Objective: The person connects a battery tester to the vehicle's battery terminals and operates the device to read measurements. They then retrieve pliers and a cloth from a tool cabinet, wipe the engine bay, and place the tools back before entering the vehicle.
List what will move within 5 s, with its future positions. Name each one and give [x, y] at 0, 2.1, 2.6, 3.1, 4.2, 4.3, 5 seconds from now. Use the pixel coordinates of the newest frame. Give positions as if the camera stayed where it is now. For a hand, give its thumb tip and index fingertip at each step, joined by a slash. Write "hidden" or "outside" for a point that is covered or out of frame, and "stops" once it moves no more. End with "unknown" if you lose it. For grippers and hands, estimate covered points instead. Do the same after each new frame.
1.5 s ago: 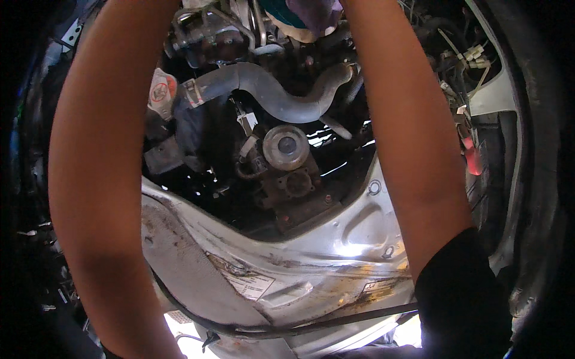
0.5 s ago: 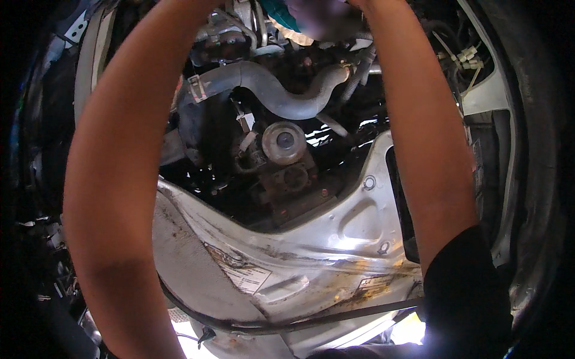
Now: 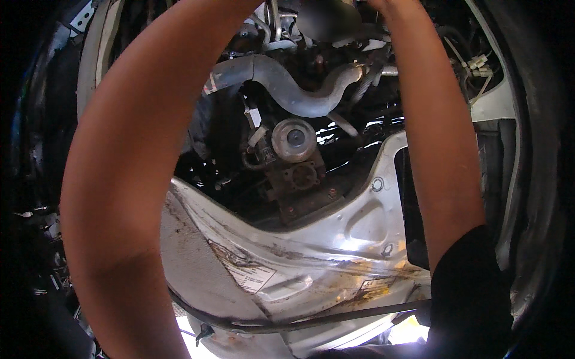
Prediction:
purple and teal cloth: [325, 18] [326, 14] [290, 35] [207, 106] [344, 29] [334, 32] [327, 42]
black-handled pliers: hidden hidden hidden hidden [125, 241] [145, 235] [156, 225]

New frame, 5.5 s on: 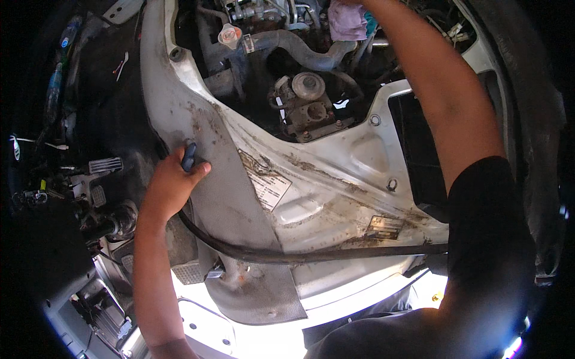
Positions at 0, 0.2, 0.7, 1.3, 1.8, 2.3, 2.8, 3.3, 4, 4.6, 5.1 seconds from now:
purple and teal cloth: [350, 22] [348, 22] [325, 23] [328, 21] [351, 20] [319, 22] [349, 17] [342, 17] [348, 17] [341, 3] [333, 59]
right hand: outside outside outside outside outside outside outside outside outside outside outside/[285, 3]

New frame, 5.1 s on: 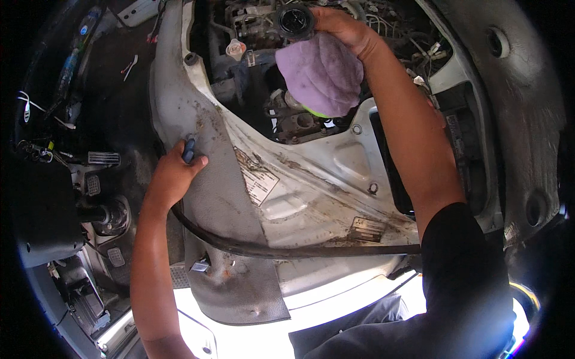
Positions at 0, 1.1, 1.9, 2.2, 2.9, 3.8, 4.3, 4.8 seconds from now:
purple and teal cloth: [320, 74] [345, 37] [337, 36] [246, 72] [326, 352] outside [386, 349] outside
black-handled pliers: [189, 151] [185, 152] [183, 152] [178, 150] outside outside outside outside
white van door: [190, 339] [190, 339] [190, 339] [190, 339] [190, 339] [190, 339] [190, 339] outside
left hand: [204, 159]/[187, 145] [205, 160]/[183, 146] [203, 161]/[181, 146] [193, 160]/[177, 147] [316, 355]/[303, 338] outside outside outside
right hand: [303, 21]/[284, 24] [326, 13]/[328, 9] [324, 3]/[331, 2] [229, 21]/[235, 20] [327, 354]/[320, 330] outside [390, 347]/[381, 343] outside

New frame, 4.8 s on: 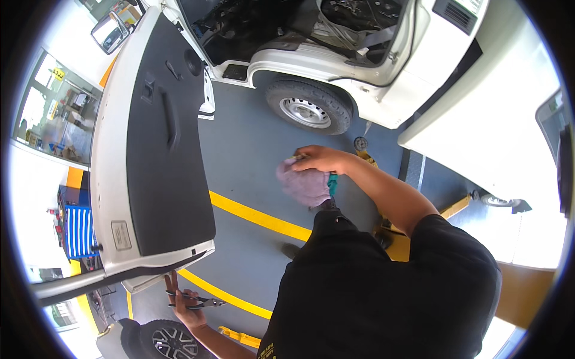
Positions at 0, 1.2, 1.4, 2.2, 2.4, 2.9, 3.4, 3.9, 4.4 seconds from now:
purple and teal cloth: [305, 182] [299, 281] [328, 231] [362, 103] [320, 122] [346, 63] [361, 58] [294, 109] [190, 136]
black-handled pliers: [199, 302] [253, 270] [282, 252] [242, 280] [243, 284] [183, 272] [193, 232] [187, 222] [215, 272]
white van door: [157, 157] [235, 102] [256, 82] [290, 31] [296, 30] stops
left hand: [176, 291]/[166, 277] [265, 269]/[271, 239] [298, 243]/[305, 222] [247, 266]/[246, 261] [247, 281]/[248, 278] [193, 276]/[187, 268] [196, 230]/[201, 223] [191, 204]/[194, 200] [210, 264]/[213, 264]
right hand: [295, 169]/[292, 161] [279, 299]/[255, 258] [325, 227]/[320, 182] [365, 79]/[361, 69] [316, 99]/[313, 92] [375, 59]/[370, 61] [384, 47]/[380, 54] [293, 89]/[295, 92] [173, 132]/[178, 132]

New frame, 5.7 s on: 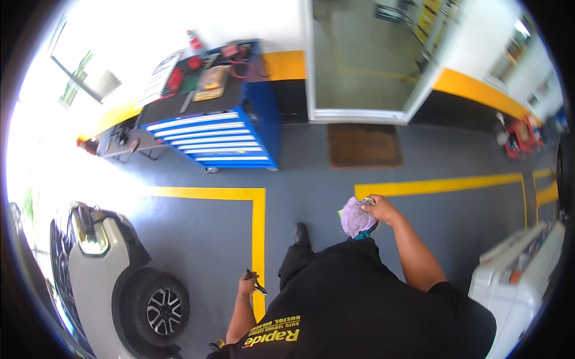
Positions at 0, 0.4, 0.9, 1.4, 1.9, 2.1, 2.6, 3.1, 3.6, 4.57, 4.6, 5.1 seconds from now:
purple and teal cloth: [358, 218] [218, 96] [206, 94] stops
black-handled pliers: [257, 283] [206, 227] [290, 143] [299, 150] [247, 158] [229, 157] [211, 148] [242, 172] [229, 177] [170, 167] [170, 167] [173, 161]
blue drawer of sockets and ratchets: [191, 121] [191, 121] [191, 121] [193, 136] [169, 139] [163, 150] [162, 145] [187, 135] stops
blue drawer of pliers: [206, 137] [206, 137] [206, 137] [206, 137] [206, 137] [206, 137] [206, 137] [206, 137] [191, 149] [184, 167] [186, 168] [191, 167]
left hand: [244, 282]/[245, 277] [202, 231]/[201, 221] [291, 176]/[291, 146] [191, 130]/[193, 132] [192, 158]/[200, 160] [190, 177]/[198, 179] [194, 178]/[202, 181] [198, 156]/[204, 155] [198, 155]/[203, 155] [171, 181]/[164, 176] [173, 182]/[166, 177] [176, 174]/[173, 167]
right hand: [349, 206]/[351, 199] [231, 87]/[245, 80] [280, 139]/[269, 151] [286, 148]/[288, 147] [248, 171]/[252, 168] [232, 169]/[238, 164] [215, 159]/[221, 156] [245, 184]/[253, 182] [233, 190]/[241, 187] [182, 172]/[188, 168] [185, 173]/[190, 170] [211, 196]/[204, 186]

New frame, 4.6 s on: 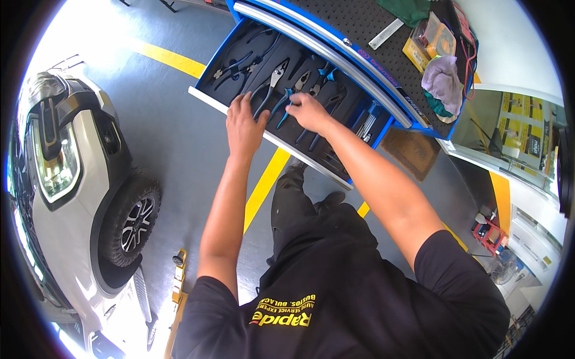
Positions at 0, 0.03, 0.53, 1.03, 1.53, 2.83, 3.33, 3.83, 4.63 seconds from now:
black-handled pliers: [270, 87] [270, 87] [276, 73] [276, 74] hidden hidden hidden hidden hidden
blue drawer of pliers: [292, 101] [292, 100] [298, 101] [307, 103] hidden hidden hidden hidden hidden
left hand: [262, 113]/[250, 97] [261, 114]/[252, 97] [265, 93]/[264, 77] [276, 107]/[277, 99] [354, 147]/[350, 143] [478, 216]/[476, 215] [472, 225]/[470, 225] [489, 237]/[487, 236] [476, 257]/[475, 256]
right hand: [286, 107]/[292, 99] [290, 113]/[294, 105] [311, 170]/[307, 146] [325, 154]/[322, 142] [391, 213]/[391, 212] [403, 266]/[403, 265] [428, 276]/[429, 274] [454, 275]/[453, 274] [456, 295]/[456, 293]

